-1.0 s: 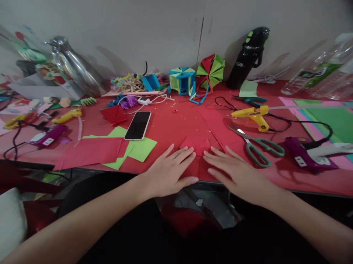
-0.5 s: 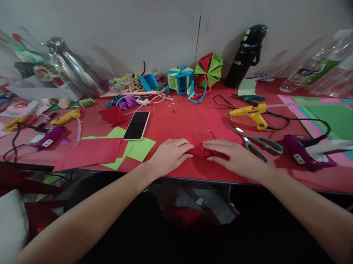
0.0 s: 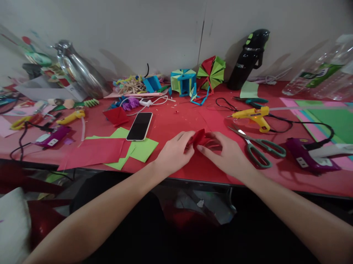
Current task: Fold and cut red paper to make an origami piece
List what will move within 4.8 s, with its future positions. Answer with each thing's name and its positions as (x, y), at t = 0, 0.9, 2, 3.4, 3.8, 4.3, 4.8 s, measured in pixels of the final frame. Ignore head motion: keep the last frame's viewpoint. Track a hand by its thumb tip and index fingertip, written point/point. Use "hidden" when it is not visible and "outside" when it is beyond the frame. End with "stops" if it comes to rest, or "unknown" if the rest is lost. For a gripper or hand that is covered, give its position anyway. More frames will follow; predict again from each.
folded red origami paper: (200, 139) (199, 138) (208, 142) (205, 138) (206, 139) (205, 138) (202, 138)
left hand: (191, 147)/(196, 135) (188, 142)/(195, 131) (192, 141)/(194, 137) (192, 146)/(204, 131) (193, 146)/(204, 134) (195, 144)/(204, 138) (192, 144)/(199, 138)
right hand: (200, 146)/(203, 137) (204, 140)/(210, 147) (216, 137)/(211, 127) (204, 145)/(200, 146) (201, 148)/(196, 144) (200, 146)/(200, 147) (204, 147)/(204, 148)

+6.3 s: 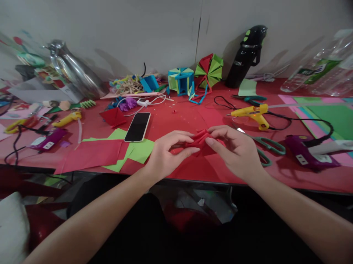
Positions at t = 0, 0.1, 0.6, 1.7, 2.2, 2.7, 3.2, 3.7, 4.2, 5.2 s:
left hand: (198, 151)/(196, 144) (196, 149)/(193, 144) (190, 144)/(195, 140) (191, 144)/(194, 143) (190, 142)/(192, 142) (191, 141)/(191, 138) (188, 138)/(187, 138) (196, 149)/(193, 147) (198, 150)/(194, 145) (191, 141)/(185, 140)
right hand: (209, 141)/(210, 140) (210, 140)/(211, 139) (204, 144)/(204, 141) (197, 150)/(195, 144) (210, 161)/(202, 151) (209, 139)/(209, 142) (209, 140)/(208, 140) (208, 142)/(205, 140) (205, 143)/(206, 141) (212, 136)/(214, 128)

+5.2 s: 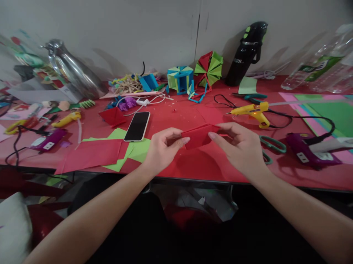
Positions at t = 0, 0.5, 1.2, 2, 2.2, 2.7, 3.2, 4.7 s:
folded red origami paper: (199, 136) (198, 134) (197, 144) (201, 154) (199, 155) (194, 145) (192, 145) (198, 147)
left hand: (190, 139)/(185, 139) (188, 142)/(186, 139) (189, 147)/(192, 141) (196, 156)/(197, 153) (201, 164)/(201, 165) (196, 154)/(200, 155) (199, 153)/(204, 151) (196, 149)/(195, 148)
right hand: (212, 134)/(214, 127) (213, 138)/(207, 128) (206, 150)/(210, 141) (207, 145)/(211, 143) (202, 147)/(207, 147) (210, 153)/(199, 142) (204, 149)/(199, 145) (206, 147)/(199, 146)

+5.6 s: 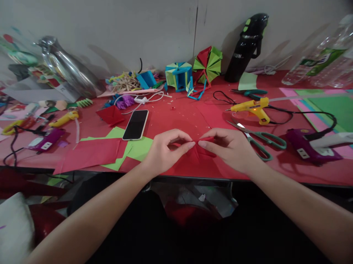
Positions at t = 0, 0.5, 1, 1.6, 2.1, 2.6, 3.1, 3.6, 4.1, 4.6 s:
folded red origami paper: (198, 150) (202, 152) (202, 147) (198, 136) (194, 127) (193, 130) (194, 129) (198, 132) (198, 131) (195, 131)
left hand: (194, 144)/(192, 143) (195, 148)/(196, 145) (193, 144)/(190, 145) (190, 139)/(186, 130) (186, 132)/(179, 126) (190, 141)/(181, 130) (191, 145)/(192, 135) (194, 151)/(194, 134) (194, 149)/(194, 133) (195, 145)/(193, 138)
right hand: (201, 143)/(200, 142) (203, 138)/(204, 146) (206, 137)/(198, 138) (200, 145)/(198, 134) (201, 140)/(209, 122) (199, 144)/(199, 137) (207, 143)/(198, 142) (202, 149)/(194, 142) (201, 150)/(193, 141) (198, 143)/(200, 140)

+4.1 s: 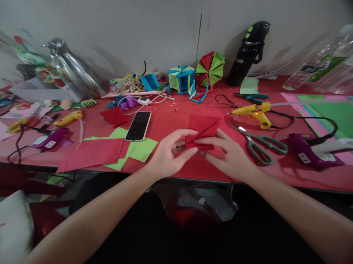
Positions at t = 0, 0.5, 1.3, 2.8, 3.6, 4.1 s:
folded red origami paper: (201, 133) (199, 133) (195, 140) (197, 162) (192, 155) (193, 159)
left hand: (198, 151)/(198, 135) (198, 146)/(196, 140) (201, 150)/(194, 136) (198, 153)/(202, 152) (194, 141)/(195, 145) (196, 144)/(192, 147)
right hand: (204, 152)/(196, 143) (201, 144)/(203, 142) (204, 141)/(202, 135) (200, 152)/(202, 151) (198, 156)/(203, 155) (197, 155)/(201, 156)

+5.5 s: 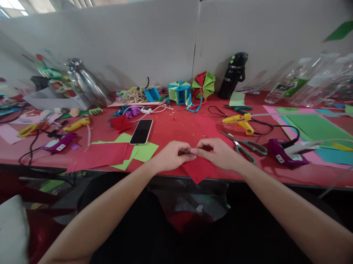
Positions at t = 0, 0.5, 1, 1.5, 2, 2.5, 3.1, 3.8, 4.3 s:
folded red origami paper: (197, 169) (178, 142) (167, 135) (174, 132) (178, 133) (179, 133) (180, 135) (181, 136) (179, 134)
green-handled scissors: (244, 147) (239, 147) (227, 152) (212, 160) (212, 160) (209, 160) (206, 159) (202, 160) (207, 162)
left hand: (198, 159)/(192, 162) (179, 137)/(177, 139) (166, 135)/(165, 138) (172, 137)/(170, 138) (174, 139)/(170, 141) (175, 140)/(172, 141) (176, 140)/(173, 141) (178, 142)/(175, 143) (174, 140)/(171, 140)
right hand: (192, 152)/(198, 158) (241, 150)/(243, 150) unknown

